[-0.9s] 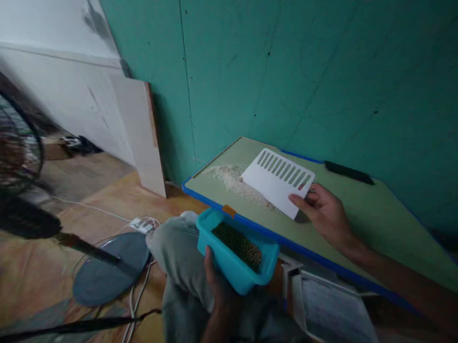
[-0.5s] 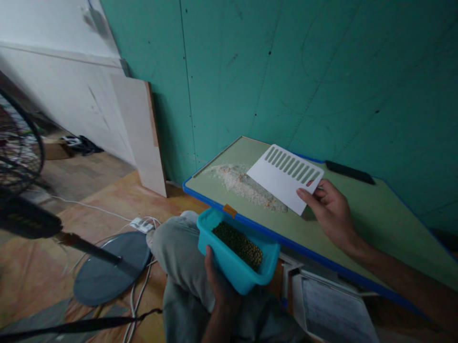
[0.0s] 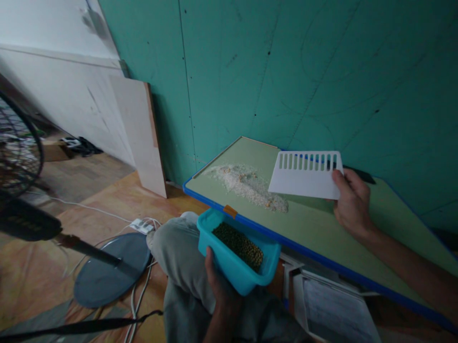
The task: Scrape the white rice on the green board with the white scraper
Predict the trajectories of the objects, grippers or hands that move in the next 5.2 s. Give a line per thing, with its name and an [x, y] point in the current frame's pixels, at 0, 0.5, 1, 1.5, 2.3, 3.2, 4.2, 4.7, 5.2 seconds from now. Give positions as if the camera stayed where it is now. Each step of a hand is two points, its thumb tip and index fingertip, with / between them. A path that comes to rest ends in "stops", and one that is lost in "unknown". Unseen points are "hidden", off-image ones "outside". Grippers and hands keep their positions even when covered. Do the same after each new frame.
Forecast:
white slotted plastic scraper: [300, 177] [312, 177] [307, 180] [305, 181] [296, 187] [294, 187] [289, 193] [298, 184] [302, 175]
pile of white rice: [247, 188] [247, 188] [247, 188] [247, 187] [244, 184] [242, 182] [238, 178] [250, 186] [250, 186]

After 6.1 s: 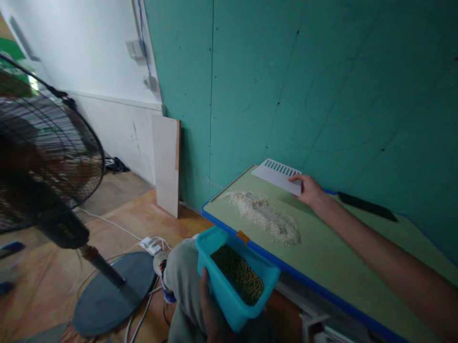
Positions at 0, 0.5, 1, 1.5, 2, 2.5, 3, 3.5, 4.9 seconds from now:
white slotted plastic scraper: [278, 176] [255, 178] [253, 179] [251, 182] [252, 186] [250, 185] [247, 190] [247, 193] [245, 199]
turquoise plastic tub of green beans: [237, 275] [225, 266] stops
pile of white rice: [264, 215] [264, 215] [266, 216] [264, 217] [263, 219] [263, 218] [262, 221] [263, 222] [273, 226]
left hand: [212, 268]/[215, 261] [202, 262]/[205, 250] [199, 263]/[207, 254] stops
right hand: [288, 180]/[289, 175] [266, 176]/[270, 169] [262, 174]/[265, 168] [259, 176]/[261, 169] [259, 176]/[259, 168] [256, 176]/[256, 169] [255, 183]/[254, 175] [256, 185]/[254, 178] [256, 190]/[257, 182]

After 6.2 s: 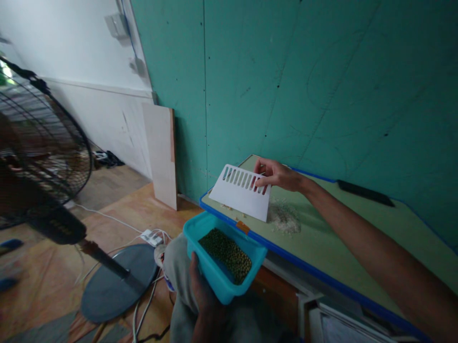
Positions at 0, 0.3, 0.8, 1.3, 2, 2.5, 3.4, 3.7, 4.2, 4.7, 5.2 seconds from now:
white slotted plastic scraper: [241, 192] [243, 190] [241, 193] [239, 195] [238, 196] [237, 196] [235, 200] [239, 189] [244, 190] [243, 191] [239, 196]

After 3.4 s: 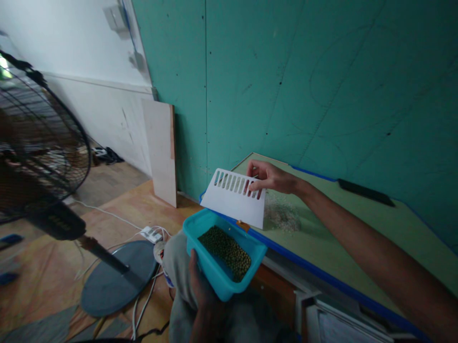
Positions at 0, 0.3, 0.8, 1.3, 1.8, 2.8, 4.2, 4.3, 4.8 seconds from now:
white slotted plastic scraper: [235, 198] [240, 187] [244, 188] [243, 188] [239, 193] [237, 196] [300, 198] [298, 198] [295, 201]
turquoise plastic tub of green beans: [225, 253] [224, 254] [224, 253] [224, 254] [224, 253] [224, 254] [237, 263] [247, 267] [244, 265]
pile of white rice: [278, 217] [277, 216] [278, 217] [278, 217] [278, 217] [278, 217] [252, 200] stops
left hand: [196, 249]/[208, 237] [196, 249]/[206, 239] [195, 249]/[204, 240] [196, 249]/[208, 237] [196, 249]/[205, 239] [196, 250]/[207, 240] [212, 261]/[222, 248] [220, 265]/[228, 251] [222, 263]/[228, 250]
right hand: [249, 190]/[251, 178] [254, 180]/[257, 169] [257, 180]/[260, 170] [257, 181]/[260, 171] [254, 186]/[257, 175] [253, 188]/[255, 179] [322, 192]/[327, 187] [322, 194]/[325, 189] [318, 196]/[320, 191]

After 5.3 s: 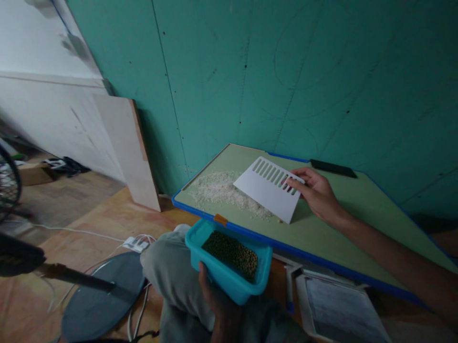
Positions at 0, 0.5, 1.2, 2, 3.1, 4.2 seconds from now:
white slotted plastic scraper: [270, 189] [263, 196] [262, 194] [226, 202] [244, 188] [218, 186]
turquoise plastic tub of green beans: [229, 258] [234, 259] [248, 264] [216, 257] [219, 256] [220, 256]
pile of white rice: [228, 193] [216, 188] [215, 189] [184, 191] [202, 190] [249, 211]
left hand: [203, 261]/[211, 247] [210, 261]/[216, 246] [220, 264]/[230, 251] [186, 262]/[202, 244] [190, 261]/[202, 245] [192, 260]/[203, 245]
right hand: [287, 180]/[290, 175] [282, 186]/[284, 181] [285, 186]/[286, 182] [246, 192]/[242, 184] [257, 178]/[254, 172] [230, 175]/[228, 170]

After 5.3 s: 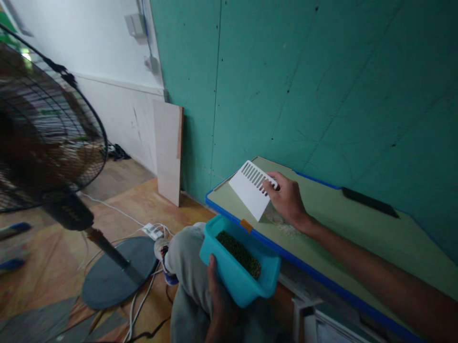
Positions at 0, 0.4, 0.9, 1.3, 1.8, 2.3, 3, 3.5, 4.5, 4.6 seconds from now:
white slotted plastic scraper: [253, 189] [249, 190] [252, 186] [253, 185] [256, 182] [250, 166] [234, 171] [232, 173] [230, 173] [228, 174]
pile of white rice: [276, 219] [276, 219] [276, 218] [276, 218] [273, 212] [270, 207] stops
right hand: [265, 181]/[262, 178] [261, 182]/[257, 178] [265, 178]/[262, 175] [266, 176]/[262, 174] [269, 173]/[266, 171] [262, 155]/[262, 154] [250, 156]/[249, 155] [246, 158]/[245, 157] [242, 165]/[239, 166] [240, 164]/[236, 166]

